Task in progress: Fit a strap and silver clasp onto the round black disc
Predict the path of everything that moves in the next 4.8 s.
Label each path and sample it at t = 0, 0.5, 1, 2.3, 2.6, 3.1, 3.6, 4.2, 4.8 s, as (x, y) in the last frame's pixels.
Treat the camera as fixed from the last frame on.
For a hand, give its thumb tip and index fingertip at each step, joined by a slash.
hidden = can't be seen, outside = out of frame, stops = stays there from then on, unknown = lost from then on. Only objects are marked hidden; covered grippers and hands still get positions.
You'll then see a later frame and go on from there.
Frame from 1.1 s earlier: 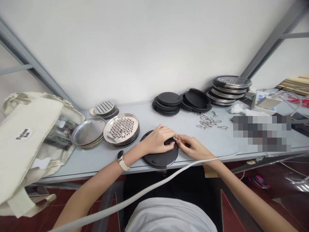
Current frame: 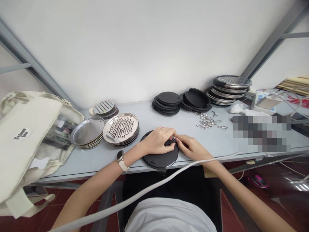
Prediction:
left hand: (173, 144)/(175, 140) (174, 143)/(177, 140) (175, 143)/(177, 139) (173, 143)/(169, 141) (174, 143)/(174, 138) (175, 143)/(174, 140) (171, 140)/(174, 138) (174, 143)/(177, 138) (174, 143)/(182, 136)
right hand: (176, 141)/(175, 146) (177, 142)/(179, 148) (178, 143)/(180, 148) (176, 141)/(178, 148) (177, 143)/(182, 150) (177, 144)/(184, 150) (178, 143)/(185, 150) (177, 143)/(179, 149) (177, 144)/(182, 151)

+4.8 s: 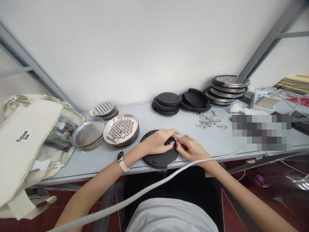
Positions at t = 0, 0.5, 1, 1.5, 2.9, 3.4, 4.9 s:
left hand: (174, 143)/(181, 136) (173, 141)/(179, 134) (174, 144)/(180, 138) (174, 143)/(177, 139) (174, 142)/(176, 139) stops

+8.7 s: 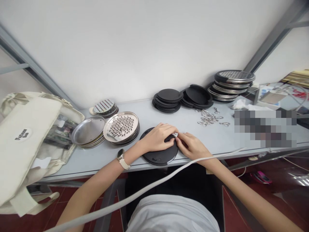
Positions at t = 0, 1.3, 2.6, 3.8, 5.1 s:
right hand: (177, 139)/(176, 141) (178, 139)/(175, 140) (179, 139)/(180, 145) stops

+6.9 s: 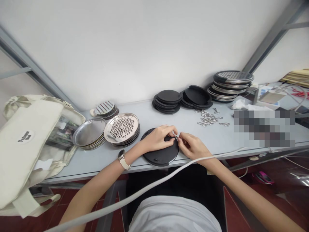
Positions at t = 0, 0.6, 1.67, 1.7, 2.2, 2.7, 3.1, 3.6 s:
right hand: (178, 140)/(184, 146) (178, 138)/(174, 139) (176, 137)/(178, 144) (176, 137)/(178, 143) (178, 138)/(178, 144) (177, 139)/(177, 143) (178, 139)/(178, 144) (179, 140)/(181, 146)

